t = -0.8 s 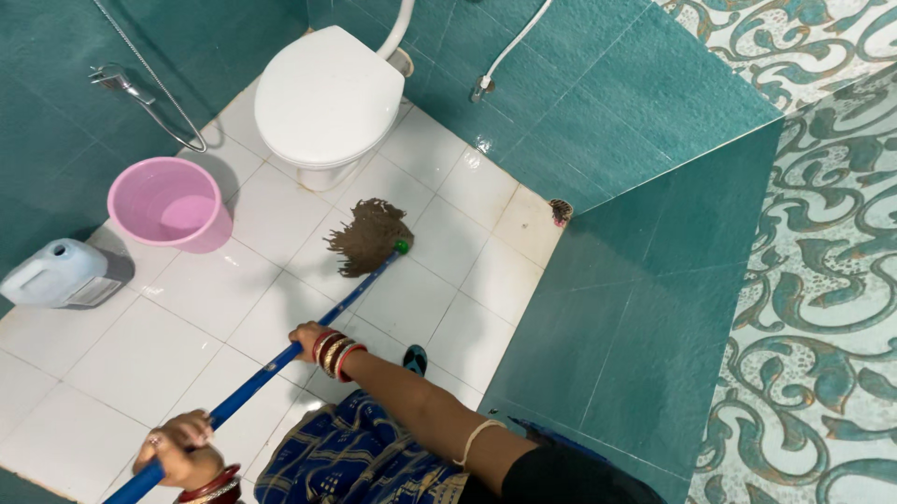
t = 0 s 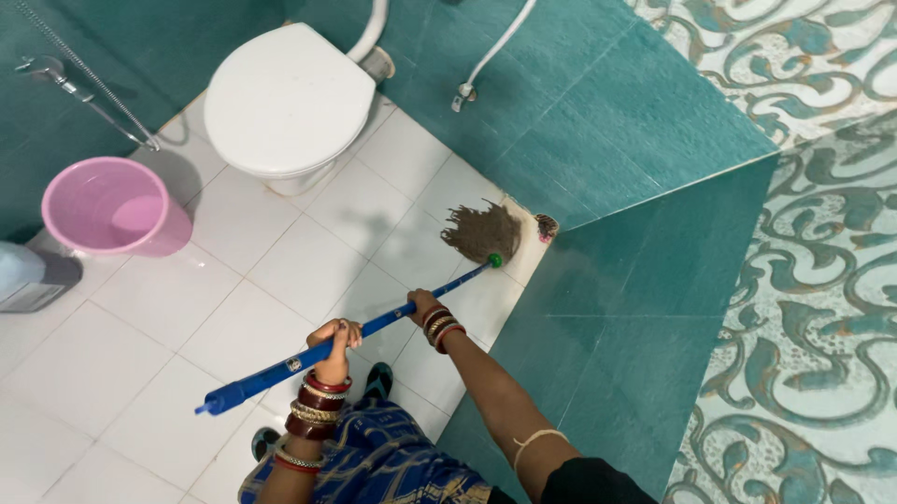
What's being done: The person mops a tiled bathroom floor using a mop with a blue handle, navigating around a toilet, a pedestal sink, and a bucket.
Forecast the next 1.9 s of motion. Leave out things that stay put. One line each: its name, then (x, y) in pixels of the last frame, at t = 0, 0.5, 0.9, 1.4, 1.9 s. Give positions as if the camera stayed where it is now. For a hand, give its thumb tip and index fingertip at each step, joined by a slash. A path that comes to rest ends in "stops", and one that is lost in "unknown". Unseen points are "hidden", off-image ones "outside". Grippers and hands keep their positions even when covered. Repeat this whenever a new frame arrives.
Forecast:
mop with blue handle: (390, 318) (245, 375) outside outside (160, 502)
left hand: (343, 319)/(353, 341) (152, 427)/(184, 444) outside outside outside
right hand: (404, 314)/(409, 305) (284, 334)/(276, 335) (168, 447)/(152, 452) outside (208, 475)/(219, 462)

